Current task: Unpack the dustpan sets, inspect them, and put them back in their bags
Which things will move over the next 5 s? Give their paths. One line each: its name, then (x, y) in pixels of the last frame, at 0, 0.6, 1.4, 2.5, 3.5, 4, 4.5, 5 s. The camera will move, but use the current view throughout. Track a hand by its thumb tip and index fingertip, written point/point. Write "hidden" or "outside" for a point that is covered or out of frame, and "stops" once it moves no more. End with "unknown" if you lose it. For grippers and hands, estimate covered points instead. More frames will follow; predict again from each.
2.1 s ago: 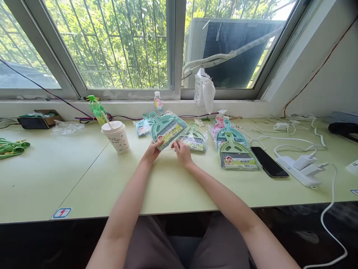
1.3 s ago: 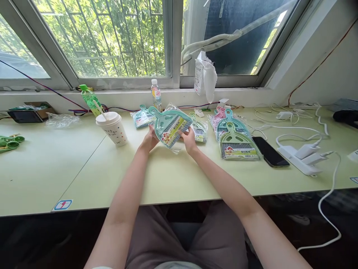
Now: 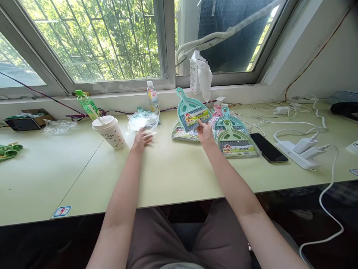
teal dustpan: (191, 111) (176, 123) (164, 129) (153, 157) (164, 151) (169, 151) (182, 152) (183, 150)
teal hand brush: (192, 112) (176, 123) (164, 129) (191, 169) (194, 144) (193, 132) (180, 153) (181, 152)
colorful paper label: (197, 116) (182, 125) hidden (263, 144) stops
left hand: (143, 128)/(146, 129) (160, 124)/(165, 123) (150, 125)/(155, 126) (153, 141)/(152, 145) (155, 135)/(151, 143) (159, 141)/(153, 144) (162, 142)/(160, 136) (167, 141)/(172, 141)
right hand: (197, 120)/(200, 116) (185, 124)/(187, 121) unknown

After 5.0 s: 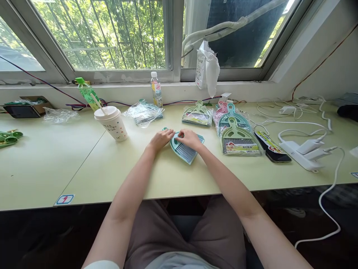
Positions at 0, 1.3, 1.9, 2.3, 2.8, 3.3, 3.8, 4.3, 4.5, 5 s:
teal dustpan: (185, 145) hidden (170, 132) (174, 133) (175, 129) (169, 123) (176, 123) (181, 126) (180, 126) (177, 122)
teal hand brush: (183, 146) hidden (169, 133) (174, 134) (174, 130) (169, 123) (176, 124) (180, 126) (180, 126) (176, 122)
colorful paper label: (269, 143) (265, 142) (198, 115) (190, 128) (181, 133) (192, 141) (185, 128) (186, 131) (186, 131) (183, 125)
right hand: (176, 138)/(179, 138) (262, 139)/(263, 134) (203, 115)/(200, 111) (186, 128)/(183, 125) (182, 135)/(184, 126) (188, 140)/(188, 137) (186, 129)/(188, 131) (187, 133)/(188, 133) (186, 133)/(188, 134) (187, 127)/(190, 121)

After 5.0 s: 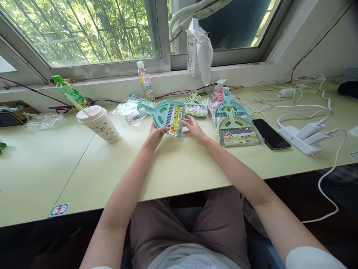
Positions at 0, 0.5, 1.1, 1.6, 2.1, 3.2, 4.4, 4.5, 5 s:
teal dustpan: (169, 117) (172, 119) (172, 120) (174, 120) (176, 120) (171, 124) (175, 117) (173, 118) (178, 114)
teal hand brush: (168, 117) (171, 119) (171, 120) (173, 120) (175, 120) (170, 124) (175, 117) (173, 118) (178, 114)
colorful paper label: (176, 120) (178, 123) (179, 125) (180, 123) (181, 124) (177, 125) (181, 121) (179, 122) (184, 119)
clear plastic bag: (129, 109) (129, 109) (129, 109) (129, 109) (148, 121) (156, 107) (159, 107) (159, 107) (167, 106)
left hand: (170, 128)/(164, 114) (172, 131)/(167, 115) (171, 131)/(170, 120) (146, 127)/(145, 116) (147, 124)/(151, 123) (156, 123)/(161, 117) (164, 118)/(168, 118) (163, 118)/(165, 117) (170, 119)/(172, 116)
right hand: (180, 121)/(183, 115) (181, 124)/(183, 120) (180, 127)/(180, 121) (182, 126)/(182, 120) (183, 126)/(185, 120) (180, 127)/(180, 121) (181, 123)/(184, 118) (180, 124)/(183, 119) (183, 122)/(186, 118)

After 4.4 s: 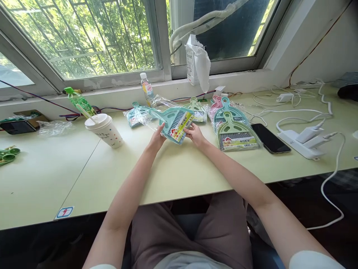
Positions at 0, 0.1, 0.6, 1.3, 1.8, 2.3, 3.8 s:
teal dustpan: (176, 123) (174, 124) (178, 120) (180, 119) (179, 117) (184, 114) (170, 125)
teal hand brush: (176, 123) (174, 124) (178, 120) (180, 119) (179, 118) (184, 115) (170, 125)
colorful paper label: (181, 127) (180, 128) (184, 125) (185, 126) (184, 126) (188, 122) (171, 130)
clear plastic bag: (161, 114) (160, 114) (167, 113) (171, 113) (172, 112) (182, 114) (170, 125)
left hand: (165, 124)/(169, 124) (165, 124)/(167, 123) (171, 125)/(173, 122) (180, 132)/(176, 125) (179, 130)/(177, 127) (183, 131)/(185, 129) (161, 132)/(163, 130)

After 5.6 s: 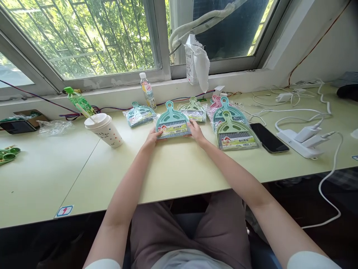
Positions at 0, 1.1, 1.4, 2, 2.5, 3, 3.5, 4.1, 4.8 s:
teal dustpan: (172, 124) (191, 110) stops
teal hand brush: (172, 125) (191, 111) stops
colorful paper label: (173, 130) (191, 114) stops
clear plastic bag: (172, 125) (190, 111) (186, 111) (189, 110) stops
teal dustpan: (140, 114) (140, 114) (140, 114) (140, 114) (143, 122) (160, 132) (156, 118) (163, 121) (164, 124)
teal hand brush: (140, 115) (140, 115) (140, 115) (140, 115) (143, 123) (160, 133) (156, 119) (163, 121) (164, 124)
colorful paper label: (142, 118) (142, 118) (142, 118) (142, 118) (143, 127) (158, 138) (160, 126) (170, 127) (170, 128)
clear plastic bag: (140, 115) (140, 115) (140, 115) (140, 115) (143, 123) (159, 133) (157, 119) (164, 123) (163, 123)
left hand: (165, 131)/(164, 126) (157, 128)/(159, 127) (158, 130)/(161, 130) (131, 136)/(134, 131) (128, 131)/(132, 129) (149, 124)/(154, 129) (149, 128)/(151, 124) (155, 128)/(158, 124) (146, 120)/(150, 120)
right hand: (186, 122)/(187, 119) (201, 113)/(204, 108) (200, 114)/(198, 107) (144, 129)/(142, 119) (150, 124)/(149, 127) (162, 141)/(160, 144) (165, 130)/(164, 132) (172, 127)/(177, 119) (169, 127)/(174, 122)

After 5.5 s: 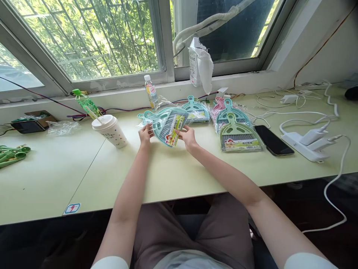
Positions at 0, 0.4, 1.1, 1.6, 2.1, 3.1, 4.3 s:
teal dustpan: (169, 125) (169, 134) (188, 113) (183, 116) (165, 129) (172, 134) (169, 137)
teal hand brush: (169, 125) (168, 133) (188, 113) (183, 116) (165, 130) (173, 136) (187, 128)
colorful paper label: (175, 129) (177, 133) (195, 116) (191, 119) (190, 117) (275, 142) (275, 142)
clear plastic bag: (164, 120) (157, 127) (155, 122) (135, 123) stops
left hand: (151, 121)/(154, 124) (155, 123)/(151, 123) (148, 125)/(149, 128) (153, 124)/(159, 125) (155, 125)/(158, 126) (160, 126)/(165, 128) (159, 127)/(159, 132)
right hand: (173, 128)/(178, 126) (175, 135)/(176, 129) (193, 117)/(196, 113) (190, 121)/(192, 117) (191, 116)/(191, 123) unknown

